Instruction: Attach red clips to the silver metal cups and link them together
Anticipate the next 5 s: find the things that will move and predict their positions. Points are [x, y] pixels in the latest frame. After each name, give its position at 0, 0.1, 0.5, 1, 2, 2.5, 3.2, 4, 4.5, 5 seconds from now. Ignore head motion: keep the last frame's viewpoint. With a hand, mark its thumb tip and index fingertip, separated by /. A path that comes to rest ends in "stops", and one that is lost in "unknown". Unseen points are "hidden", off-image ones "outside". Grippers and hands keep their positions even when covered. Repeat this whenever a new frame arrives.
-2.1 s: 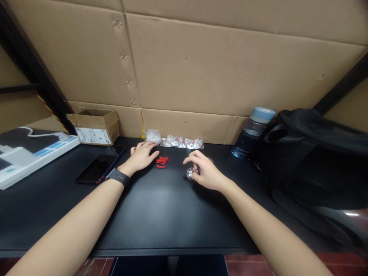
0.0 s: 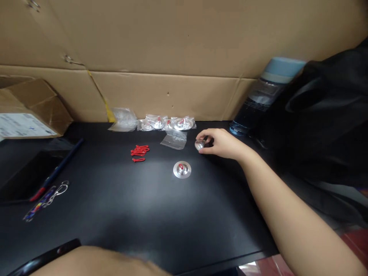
silver metal cup: [200, 144] [202, 144] [202, 144] [203, 143] [164, 159] [159, 166] [160, 162] [163, 167] [164, 171] [158, 171]
small red clip: [139, 160] [139, 160] [139, 160] [145, 159] [156, 159] [156, 160] [159, 161] [164, 166] [166, 167] [160, 166]
right hand: [202, 151]/[198, 142] [202, 151]/[198, 142] [202, 149]/[200, 141] [204, 146]/[202, 137] [167, 172]/[163, 150] [161, 178]/[156, 157] [161, 177]/[161, 152] [170, 163]/[169, 148] [172, 165]/[163, 153] [186, 173]/[177, 170]

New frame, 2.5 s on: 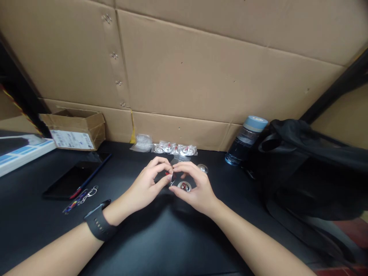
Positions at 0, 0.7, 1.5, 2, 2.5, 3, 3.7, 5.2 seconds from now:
silver metal cup with red clip: [184, 187] [184, 187] [184, 187] [183, 188] [181, 189] [180, 191] [176, 178] [175, 177]
silver metal cup: [172, 179] [172, 176] [173, 181] [172, 185] [166, 186] [168, 177] [172, 177] [172, 177]
small red clip: [169, 175] [171, 176] [174, 180] [174, 181] [168, 181] [166, 173] [168, 174] [170, 174]
left hand: [172, 175]/[174, 175] [170, 175]/[172, 176] [167, 176]/[169, 175] [174, 186]/[176, 187] [169, 182]/[171, 184] [168, 174]/[168, 176] [168, 174]/[170, 175] [172, 174]/[173, 175]
right hand: [172, 188]/[172, 171] [171, 188]/[174, 169] [178, 179]/[179, 167] [179, 180]/[175, 170] [187, 191]/[181, 187] [182, 192]/[178, 190] [179, 178]/[177, 179] [177, 177]/[171, 168]

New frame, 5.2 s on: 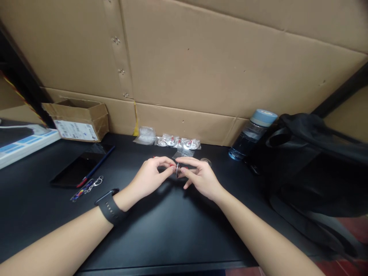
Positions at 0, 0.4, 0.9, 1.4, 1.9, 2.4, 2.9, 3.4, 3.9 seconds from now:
silver metal cup with red clip: [178, 170] [176, 169] [180, 167] [185, 162] [187, 166] [192, 167] [196, 176] [196, 173] [191, 170]
silver metal cup: [176, 170] [175, 169] [179, 167] [183, 162] [185, 166] [191, 167] [196, 176] [196, 174] [190, 171]
small red clip: [174, 167] [174, 166] [175, 164] [180, 161] [181, 166] hidden hidden hidden hidden
small clear plastic bag: [184, 154] [184, 154] [184, 154] [184, 154] [179, 165] [181, 164] stops
left hand: [176, 167]/[177, 168] [174, 166]/[176, 165] [173, 165]/[175, 161] [164, 162]/[167, 162] [173, 179]/[178, 173] [177, 192]/[186, 176] [180, 199]/[186, 182] [181, 192]/[188, 180] [181, 192]/[189, 181]
right hand: [181, 170]/[175, 161] [177, 182]/[174, 161] [183, 175]/[175, 160] [185, 169]/[181, 153] [187, 173]/[182, 159] [193, 174]/[187, 163] [195, 184]/[190, 172] [194, 180]/[191, 171] [189, 177]/[186, 163]

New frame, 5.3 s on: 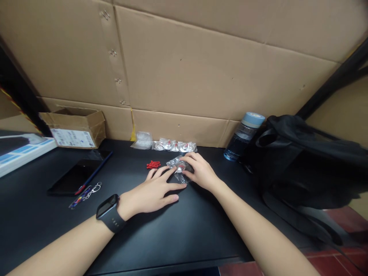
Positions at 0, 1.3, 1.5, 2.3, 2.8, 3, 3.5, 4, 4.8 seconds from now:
left hand: [177, 196]/[186, 186] [173, 173]/[173, 175] [171, 172]/[171, 171] [174, 180]/[180, 171] [168, 173]/[176, 160] [168, 170]/[174, 157] [163, 168]/[169, 154] [166, 168]/[172, 155] [168, 170]/[170, 166]
right hand: [184, 170]/[179, 160] [188, 172]/[189, 173] [187, 172]/[187, 175] [183, 179]/[180, 173] [183, 171]/[181, 171] [182, 170]/[183, 172] [182, 171]/[182, 173] [182, 170]/[183, 173] [186, 168]/[188, 172]

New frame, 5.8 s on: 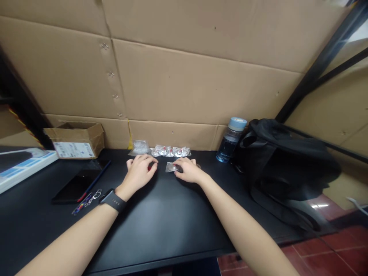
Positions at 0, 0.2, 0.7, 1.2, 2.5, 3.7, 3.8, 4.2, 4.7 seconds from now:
silver metal cup with red clip: [174, 167] [174, 171] [173, 173] [174, 174] [172, 151] [172, 157] stops
silver metal cup: [174, 168] [174, 172] [173, 174] [174, 175] [172, 151] [172, 157] stops
small clear plastic bag: [172, 167] [171, 171] [171, 173] [171, 174] [171, 151] [172, 157] stops
left hand: [156, 163]/[157, 165] [149, 159]/[150, 162] [149, 161]/[152, 163] [151, 163]/[154, 164] [147, 162]/[152, 162] [151, 170]/[150, 168] [150, 171]/[150, 169] [149, 170]/[149, 171] [148, 165]/[148, 167]
right hand: [175, 173]/[172, 165] [172, 177]/[171, 169] [173, 182]/[172, 170] [172, 182]/[171, 172] [173, 154]/[170, 148] [197, 173]/[193, 164] [196, 173]/[192, 164] [195, 172]/[192, 165] [191, 175]/[187, 169]

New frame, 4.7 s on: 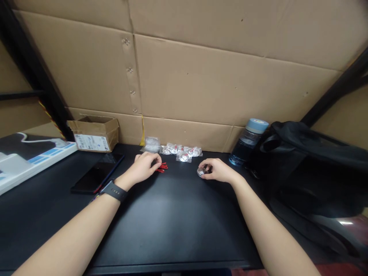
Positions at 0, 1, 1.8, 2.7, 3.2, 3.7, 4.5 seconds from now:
silver metal cup: [202, 172] [201, 173] [201, 172] [197, 169] [194, 171] [180, 165] [178, 166]
small red clip: [160, 171] [161, 170] [164, 174] [169, 179] [169, 177] [177, 166] [176, 167]
left hand: [160, 163]/[160, 165] [160, 170]/[161, 169] [163, 171]/[162, 173] [168, 176]/[167, 180] [169, 173]/[168, 176] [175, 167]/[178, 167] [174, 168]/[178, 167]
right hand: [203, 177]/[199, 170] [202, 178]/[198, 171] [202, 177]/[198, 171] [197, 176]/[192, 169] [192, 178]/[188, 170] [177, 174]/[181, 160] [176, 176]/[181, 162]

